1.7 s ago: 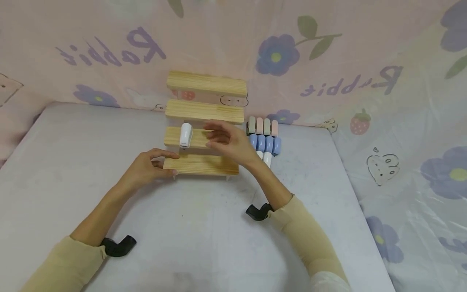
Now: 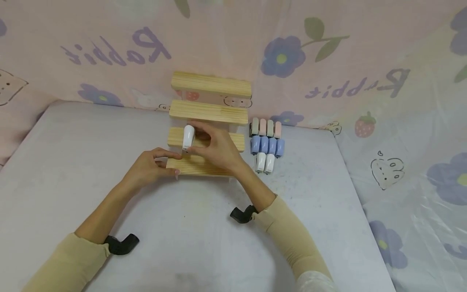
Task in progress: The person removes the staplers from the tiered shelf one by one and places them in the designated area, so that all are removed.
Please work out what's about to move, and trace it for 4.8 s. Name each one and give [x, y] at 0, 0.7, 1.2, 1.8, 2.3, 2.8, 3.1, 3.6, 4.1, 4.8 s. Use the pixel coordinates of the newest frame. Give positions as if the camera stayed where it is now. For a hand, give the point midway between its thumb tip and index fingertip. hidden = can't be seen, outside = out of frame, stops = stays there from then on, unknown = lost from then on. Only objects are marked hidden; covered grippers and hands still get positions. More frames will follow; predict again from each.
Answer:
white mini stapler: [188, 137] [200, 138] [216, 140] [230, 144] [247, 146] [262, 152] [271, 154] [280, 160] [281, 162] [278, 165]
right hand: [188, 137] [200, 137] [217, 139] [234, 142] [252, 145] [266, 151] [275, 154] [285, 159] [285, 161] [281, 164]

